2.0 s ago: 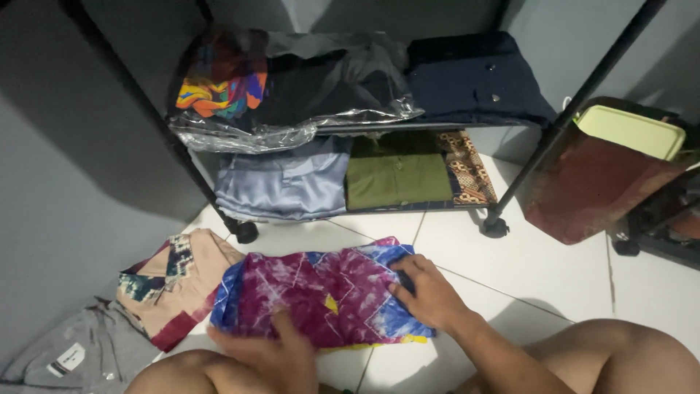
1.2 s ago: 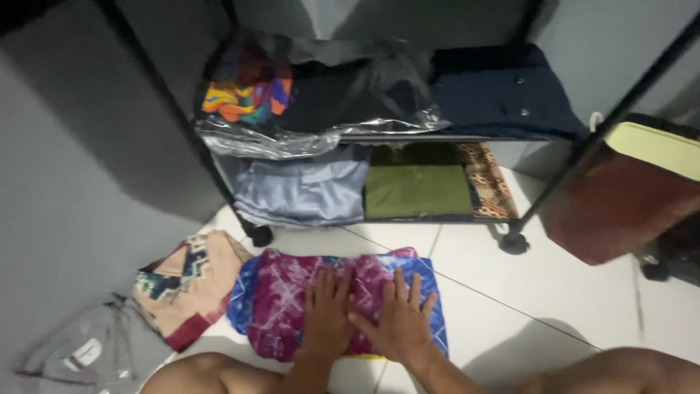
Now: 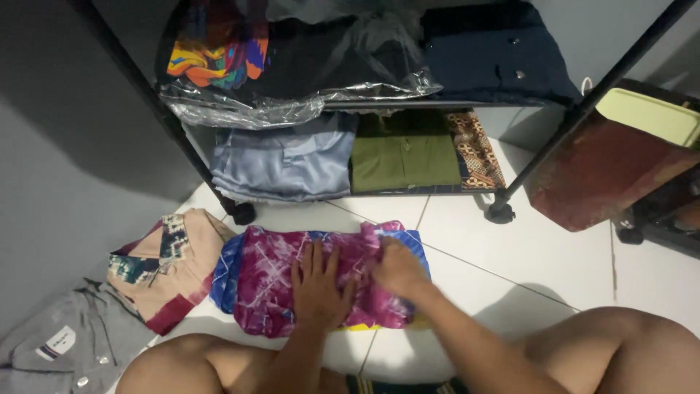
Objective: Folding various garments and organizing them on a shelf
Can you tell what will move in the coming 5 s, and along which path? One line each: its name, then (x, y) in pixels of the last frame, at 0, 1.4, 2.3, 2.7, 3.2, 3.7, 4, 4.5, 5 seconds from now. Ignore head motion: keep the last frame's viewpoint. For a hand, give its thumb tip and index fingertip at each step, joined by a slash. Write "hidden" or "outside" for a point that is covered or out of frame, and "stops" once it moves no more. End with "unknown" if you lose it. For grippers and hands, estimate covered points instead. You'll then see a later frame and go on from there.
magenta, blue and yellow tie-dye garment: (322, 279) (364, 274) stops
right hand: (373, 262)/(376, 255) (421, 253)/(437, 226) stops

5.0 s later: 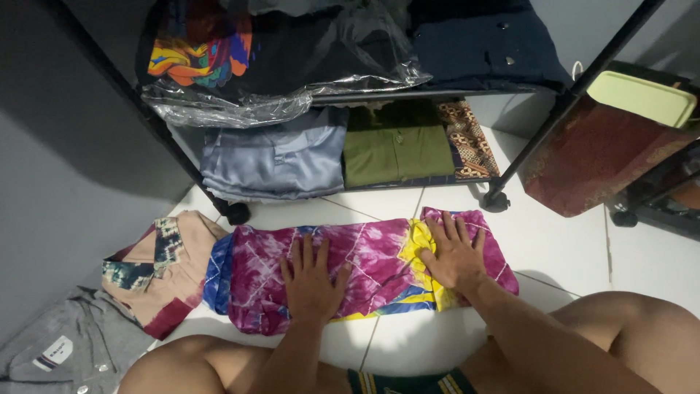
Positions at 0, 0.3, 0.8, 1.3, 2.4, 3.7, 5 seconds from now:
left hand: (348, 264)/(325, 238) (348, 265)/(325, 239) (348, 266)/(325, 241) (349, 266)/(325, 242) (241, 267)/(231, 253) outside (89, 352)/(90, 310)
right hand: (416, 245)/(429, 216) (417, 246)/(430, 216) (421, 250)/(427, 219) (422, 250)/(427, 219) (420, 249)/(427, 220) outside (58, 366)/(104, 334)

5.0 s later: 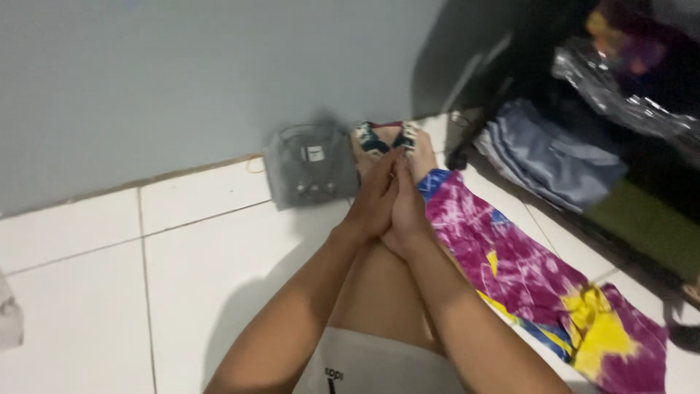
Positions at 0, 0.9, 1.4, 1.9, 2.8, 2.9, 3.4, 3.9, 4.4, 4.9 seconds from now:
left hand: (399, 173)/(401, 148) (561, 294)/(564, 262) (550, 289)/(550, 258) (532, 283)/(536, 249) (527, 260)/(526, 229) (533, 276)/(535, 243) (531, 281)/(535, 247) stops
right hand: (392, 167)/(390, 169) (576, 303)/(606, 296) (577, 303)/(603, 294) (600, 309)/(612, 295) (572, 298)/(584, 282) stops

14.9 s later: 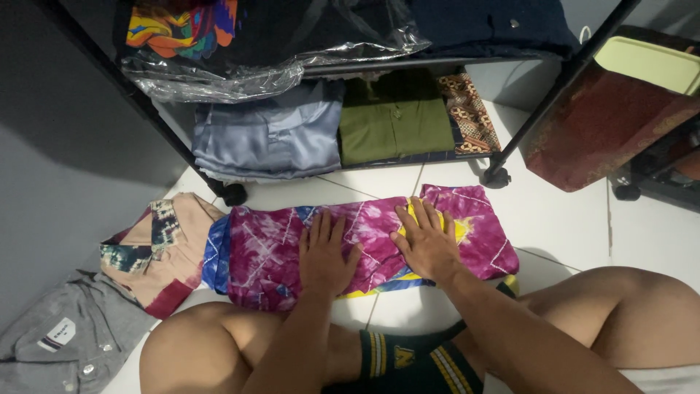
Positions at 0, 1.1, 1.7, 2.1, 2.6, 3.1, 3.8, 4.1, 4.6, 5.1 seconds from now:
magenta, blue and yellow tie-dye garment: (360, 246) (360, 246) (360, 246) (360, 246) (364, 251) (340, 255) (325, 249) (331, 251) (331, 249) (322, 250)
left hand: (360, 247)/(343, 219) (360, 247)/(342, 219) (360, 247)/(343, 218) (380, 250)/(367, 217) (429, 284)/(420, 248) (432, 198)/(434, 206) (353, 215)/(375, 219) (410, 220)/(414, 220) (373, 193)/(410, 199) (366, 226)/(377, 237)
right hand: (391, 233)/(398, 209) (392, 232)/(397, 210) (391, 229)/(400, 202) (449, 201)/(476, 188) (465, 211)/(482, 212) (446, 177)/(431, 195) (400, 206)/(414, 207) (413, 187)/(407, 207) (397, 194)/(401, 200) (395, 211)/(408, 220)

